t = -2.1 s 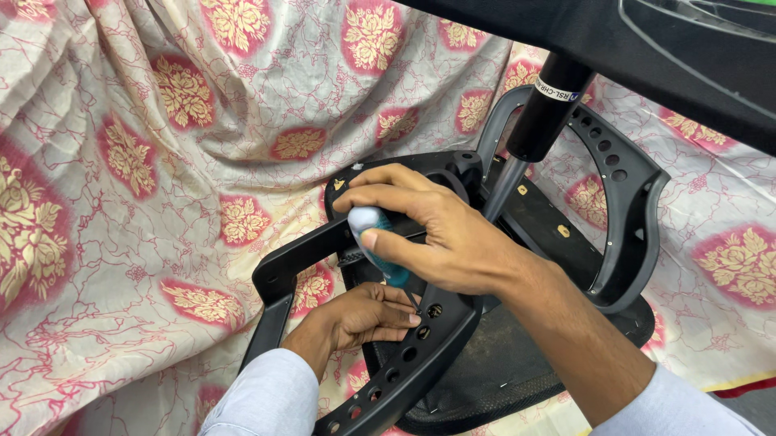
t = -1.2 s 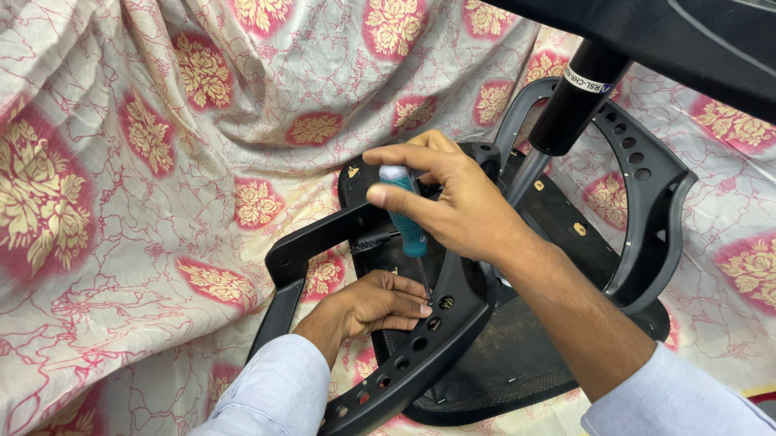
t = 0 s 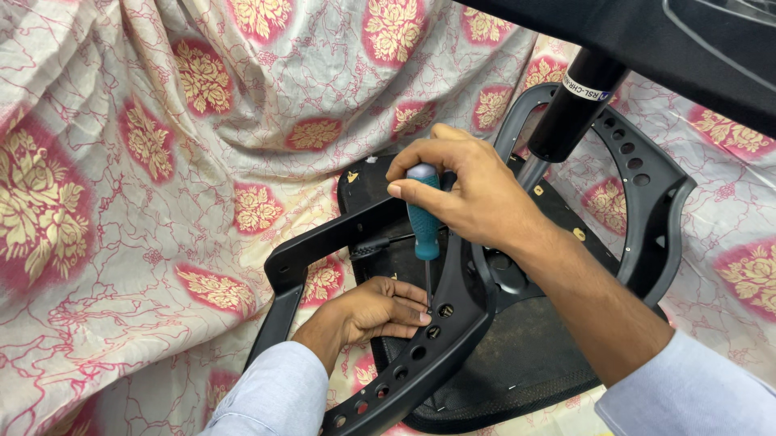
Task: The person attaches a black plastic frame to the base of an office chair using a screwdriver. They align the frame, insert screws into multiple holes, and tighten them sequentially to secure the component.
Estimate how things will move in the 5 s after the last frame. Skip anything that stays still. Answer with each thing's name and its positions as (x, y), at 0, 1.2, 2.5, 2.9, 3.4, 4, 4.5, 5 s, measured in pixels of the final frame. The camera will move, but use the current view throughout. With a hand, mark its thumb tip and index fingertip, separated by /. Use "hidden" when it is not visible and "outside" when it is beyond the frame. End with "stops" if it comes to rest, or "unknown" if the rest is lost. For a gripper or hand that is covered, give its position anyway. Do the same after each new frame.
teal-handled screwdriver: (426, 235) (424, 238) (403, 260) (395, 270) (403, 254) (411, 250) (400, 254) (391, 254)
right hand: (406, 194)/(407, 184) (415, 203)/(393, 176) (380, 236)/(356, 209) (363, 246)/(347, 218) (358, 207)/(381, 233) (381, 193)/(403, 224) (360, 217)/(399, 231) (350, 207)/(377, 232)

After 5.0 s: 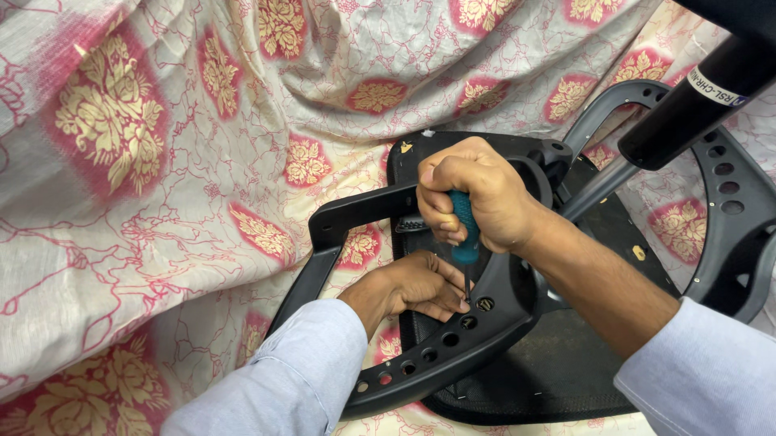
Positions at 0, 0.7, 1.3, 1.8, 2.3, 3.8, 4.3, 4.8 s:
teal-handled screwdriver: (464, 236) (405, 237) (547, 264) (606, 270) (590, 284) (584, 268) (593, 264) (612, 260)
black plastic armrest frame: (504, 291) (504, 291) (504, 291) (504, 291) (504, 291) (498, 317) stops
left hand: (466, 308)/(471, 293) (464, 301)/(469, 293) (433, 295)/(441, 305) (449, 275)/(453, 264) (471, 320)/(484, 258) (465, 271)/(469, 251) (463, 267)/(460, 262) (508, 250)/(507, 244)
right hand: (431, 177)/(454, 210) (366, 237)/(394, 257) (541, 225)/(546, 244) (671, 254)/(627, 260) (649, 266)/(616, 271) (622, 262)/(605, 255) (629, 258)/(619, 252) (656, 257)/(642, 248)

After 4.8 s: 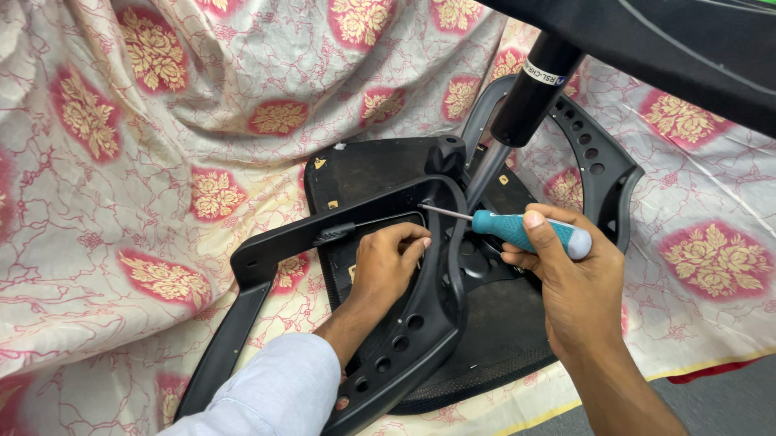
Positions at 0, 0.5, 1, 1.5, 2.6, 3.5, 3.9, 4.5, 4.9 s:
left hand: (428, 237)/(428, 232) (426, 236)/(422, 242) (431, 237)/(429, 245) (432, 243)/(429, 247) (427, 245)/(428, 244) (431, 246)/(427, 248) (432, 246)/(427, 251) (426, 243)/(431, 247) (427, 243)/(426, 238)

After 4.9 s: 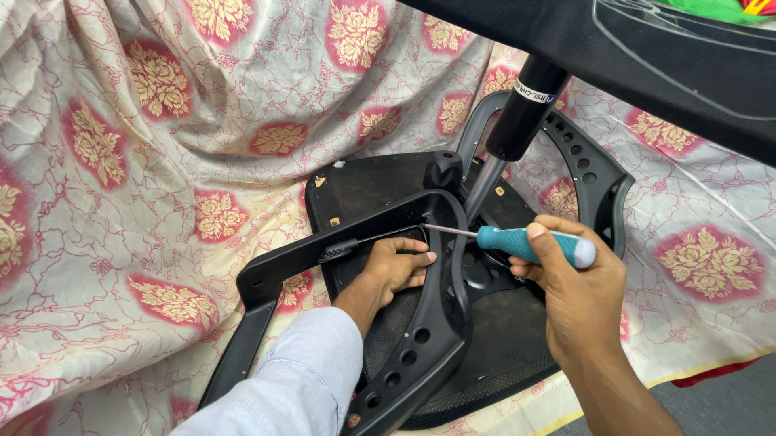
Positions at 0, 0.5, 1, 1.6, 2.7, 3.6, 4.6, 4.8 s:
teal-handled screwdriver: (509, 241) (505, 202) (478, 196) (475, 193) (412, 191) (431, 186) (421, 185) (418, 191)
left hand: (430, 255)/(429, 249) (429, 260)/(430, 246) (431, 259)/(432, 253) (431, 259)/(433, 254) (433, 261)/(408, 239) (437, 259)/(446, 275) (434, 257)/(441, 263) (434, 258)/(441, 263)
right hand: (538, 228)/(534, 222) (523, 189)/(545, 166) (479, 174)/(502, 144) (466, 171)/(492, 137) (379, 149)/(370, 126) (413, 128)/(405, 101) (401, 129)/(390, 103) (410, 150)/(393, 126)

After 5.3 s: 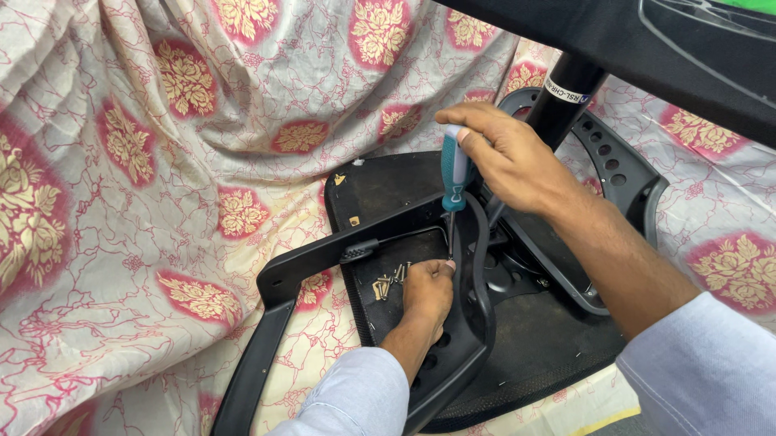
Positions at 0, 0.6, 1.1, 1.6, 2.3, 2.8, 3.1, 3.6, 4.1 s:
right hand: (452, 130)/(436, 113) (459, 131)/(442, 111) (452, 133)/(436, 111) (464, 130)/(444, 109) (452, 144)/(452, 131) (459, 149)/(459, 136) (470, 141)/(448, 110) (447, 149)/(432, 122) (455, 160)/(442, 123)

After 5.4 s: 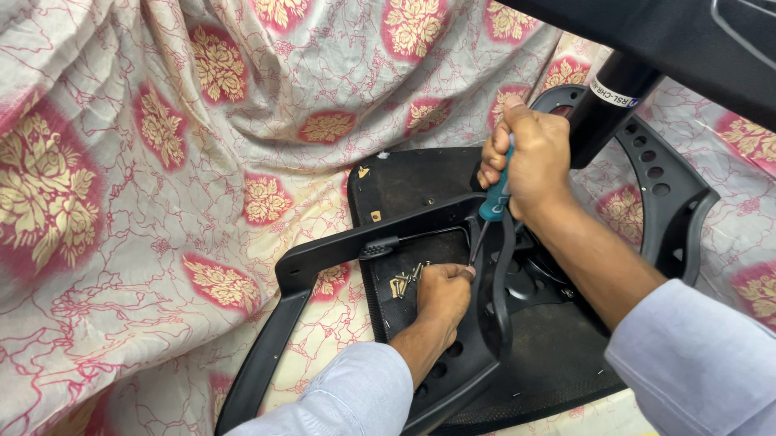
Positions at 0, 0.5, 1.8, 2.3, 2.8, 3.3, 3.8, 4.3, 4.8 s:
teal-handled screwdriver: (495, 201) (487, 199) (485, 203) (506, 202) (495, 194) (492, 202) (481, 208) (505, 201) (518, 206)
left hand: (470, 269)/(476, 272) (471, 268)/(480, 272) (469, 269)/(476, 270) (469, 267)/(478, 272) (470, 269)/(481, 278) (471, 271)/(480, 276) (471, 271)/(482, 281) (449, 275)/(455, 284) (444, 232)/(454, 227)
right hand: (512, 104)/(507, 147) (489, 122)/(474, 147) (462, 126)/(474, 156) (510, 110)/(504, 137) (492, 148)/(462, 139) (487, 144)/(481, 161) (468, 141)/(455, 165) (506, 135)/(493, 153) (519, 172)/(527, 129)

